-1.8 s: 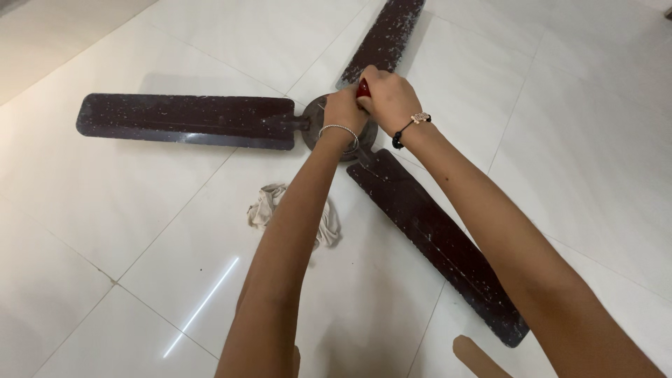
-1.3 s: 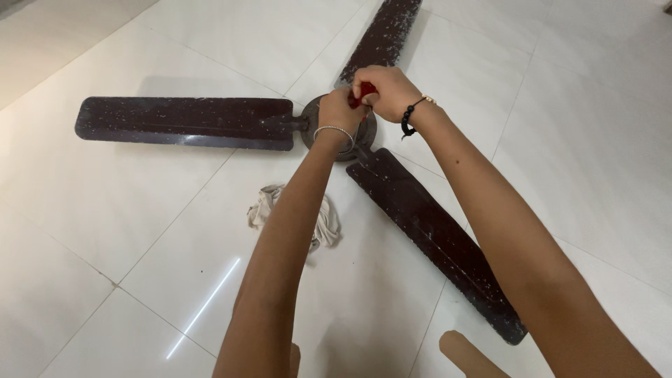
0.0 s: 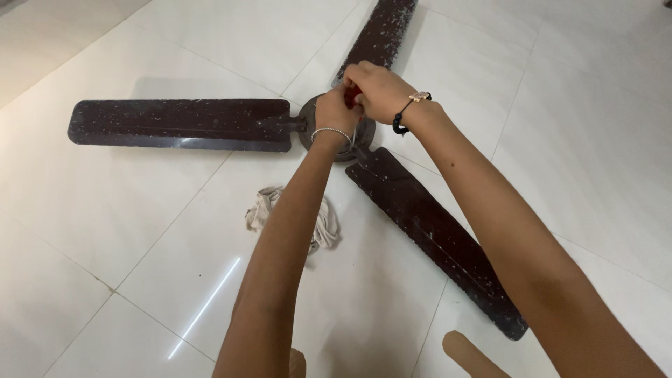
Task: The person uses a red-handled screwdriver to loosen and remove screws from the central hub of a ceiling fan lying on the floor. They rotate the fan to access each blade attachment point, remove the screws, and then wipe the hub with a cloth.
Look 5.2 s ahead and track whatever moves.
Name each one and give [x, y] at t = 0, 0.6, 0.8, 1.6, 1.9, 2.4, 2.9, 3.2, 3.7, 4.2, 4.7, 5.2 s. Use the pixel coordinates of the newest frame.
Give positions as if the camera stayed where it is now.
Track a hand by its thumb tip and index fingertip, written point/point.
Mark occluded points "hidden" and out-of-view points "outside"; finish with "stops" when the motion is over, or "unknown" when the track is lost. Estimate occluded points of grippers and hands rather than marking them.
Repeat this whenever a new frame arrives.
red-handled screwdriver: [352, 98] [357, 94] [356, 96] [354, 91] [355, 88] [358, 91] [354, 89] [355, 90] [360, 91] [361, 92] [354, 88] [381, 89]
left hand: [362, 103]/[355, 92] [367, 105]/[356, 90] [370, 101]/[361, 84] [359, 94]/[357, 87] [360, 97]/[354, 82] [365, 102]/[358, 83] [360, 96]/[353, 76] [358, 97]/[356, 83] [362, 97]/[356, 71] [364, 104]/[348, 63] [354, 92]/[349, 75] [384, 98]/[381, 80]
right hand: [359, 99]/[352, 86] [354, 88]/[368, 81] [358, 85]/[363, 84] [360, 92]/[362, 83] [358, 94]/[356, 83] [362, 96]/[355, 85] [360, 93]/[358, 85] [359, 91]/[362, 83] [362, 92]/[364, 83] [361, 88]/[358, 79] [348, 84]/[357, 75] [384, 84]/[385, 67]

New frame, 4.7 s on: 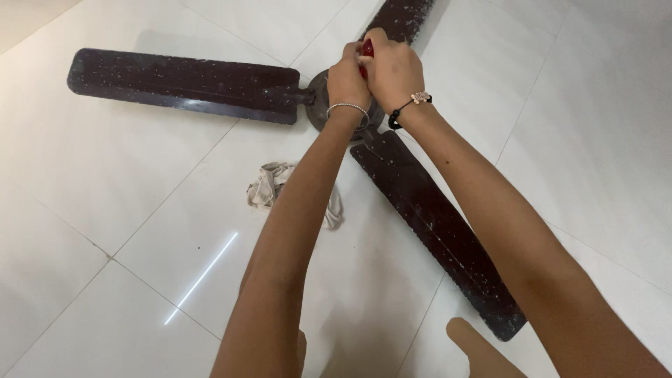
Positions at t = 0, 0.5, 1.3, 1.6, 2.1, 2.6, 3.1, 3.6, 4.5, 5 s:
red-handled screwdriver: [365, 61] [394, 64] [397, 65] [397, 66] [407, 69] [425, 75] [429, 74] [393, 71] [381, 64] [382, 64]
left hand: [365, 66]/[360, 47] [397, 74]/[395, 53] [399, 76]/[394, 61] [400, 77]/[392, 64] [409, 88]/[405, 64] [410, 101]/[398, 71] [371, 110]/[361, 92] [402, 84]/[387, 59] [387, 67]/[376, 24] [390, 69]/[383, 38]
right hand: [360, 56]/[371, 46] [399, 58]/[402, 38] [401, 65]/[402, 48] [404, 65]/[402, 51] [426, 56]/[422, 44] [460, 54]/[454, 46] [466, 53]/[460, 44] [388, 53]/[415, 45] [379, 58]/[388, 48] [385, 57]/[396, 48]

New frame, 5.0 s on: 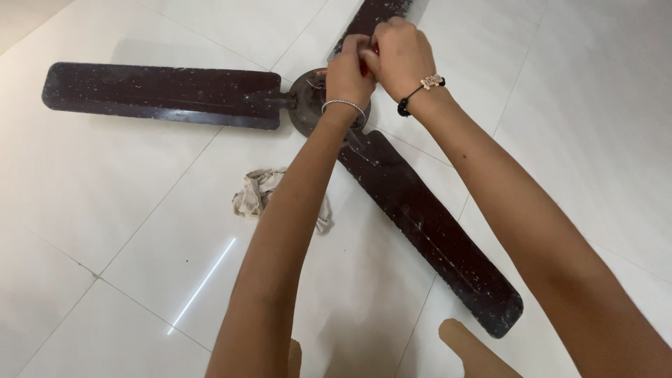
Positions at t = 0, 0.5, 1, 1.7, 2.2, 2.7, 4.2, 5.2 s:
red-handled screwdriver: [366, 65] [359, 61] [365, 59] [362, 60] [367, 60] [370, 58] [373, 89] [374, 95]
left hand: [375, 70]/[366, 38] [361, 65]/[349, 21] [371, 65]/[351, 16] [368, 67]/[347, 17] [366, 71]/[351, 19] [368, 68]/[351, 16] [380, 97]/[375, 85] [377, 114]/[376, 91]
right hand: [368, 57]/[380, 48] [360, 60]/[356, 49] [365, 55]/[372, 48] [360, 57]/[363, 42] [362, 60]/[377, 51] [365, 56]/[369, 47] [384, 84]/[382, 75] [383, 101]/[397, 92]

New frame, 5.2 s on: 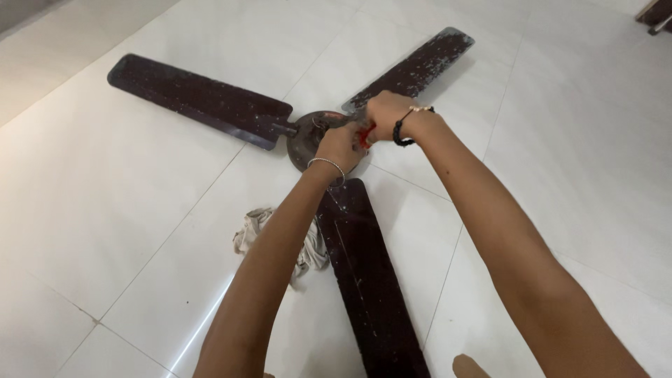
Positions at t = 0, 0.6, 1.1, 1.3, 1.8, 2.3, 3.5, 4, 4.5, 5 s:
dark brown three-blade ceiling fan: [327, 145] [331, 144] [332, 148] [334, 145] [339, 144] [350, 144] [345, 137] stops
red-handled screwdriver: [363, 136] [363, 146] [362, 148] [354, 145] [355, 137] [356, 141] [347, 141] [350, 138] [353, 134] [356, 131]
left hand: [367, 153]/[366, 133] [373, 155]/[364, 138] [369, 156]/[363, 141] [370, 151]/[357, 145] [367, 145]/[359, 132] [322, 197]/[296, 151] [320, 223]/[295, 166] [318, 216]/[299, 165] [327, 176]/[316, 146] [357, 152]/[351, 127]
right hand: [372, 142]/[384, 133] [372, 136]/[377, 137] [378, 140]/[379, 141] [366, 141]/[369, 137] [368, 139]/[374, 130] [366, 141]/[369, 126] [370, 127]/[373, 127] [345, 134]/[349, 138] [349, 139]/[353, 140] [364, 136]/[367, 127]

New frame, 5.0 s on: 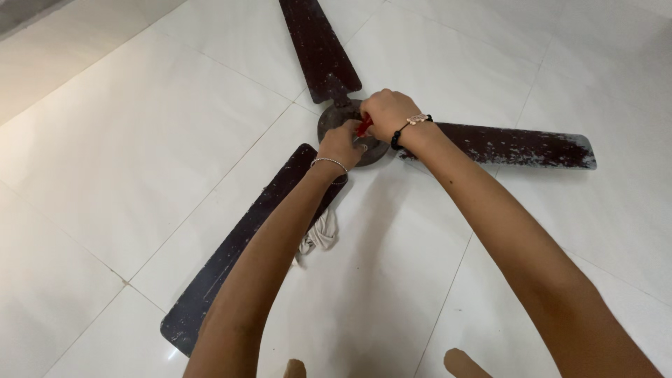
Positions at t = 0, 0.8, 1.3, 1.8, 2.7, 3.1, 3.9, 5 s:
red-handled screwdriver: [363, 128] [403, 195] [428, 181] [417, 158] [419, 143] [416, 139] [385, 124] [365, 215]
left hand: [364, 149]/[359, 124] [379, 211]/[380, 207] [346, 202]/[349, 191] [313, 198]/[316, 193] [369, 150]/[388, 131] [380, 142]/[393, 130] [403, 134]/[393, 125] [345, 230]/[349, 197]
right hand: [371, 134]/[374, 124] [421, 193]/[409, 185] [458, 188]/[450, 182] [426, 174]/[438, 175] [431, 152]/[439, 150] [426, 149]/[440, 147] [394, 124]/[405, 120] [376, 233]/[379, 219]

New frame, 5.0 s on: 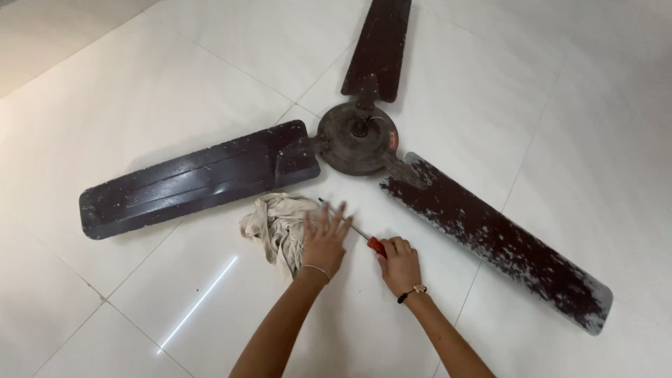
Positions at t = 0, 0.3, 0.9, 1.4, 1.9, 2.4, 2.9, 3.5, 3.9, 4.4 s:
dark brown three-blade ceiling fan: [357, 138] [357, 138] [348, 139] [354, 139] [353, 141] [355, 142] [344, 151] [342, 149] [342, 150] [352, 146]
off-white cloth rag: [281, 228] [288, 230] [365, 131] [402, 105] [322, 137] [328, 134] [381, 122] [356, 122] [368, 142] [347, 292]
left hand: [344, 250]/[349, 214] [312, 228]/[293, 209] [308, 189]/[299, 137] [307, 180]/[308, 146] [306, 193]/[306, 161] [310, 194]/[311, 159] [345, 174]/[334, 136] [349, 188]/[329, 133] [344, 185]/[327, 135] [339, 167]/[334, 194]
right hand: [377, 254]/[381, 239] [333, 245]/[340, 214] [357, 152]/[381, 126] [396, 113]/[429, 106] [317, 158]/[307, 138] [326, 163]/[312, 141] [371, 142]/[385, 116] [361, 134]/[351, 111] [368, 148]/[362, 122] [355, 202]/[358, 200]

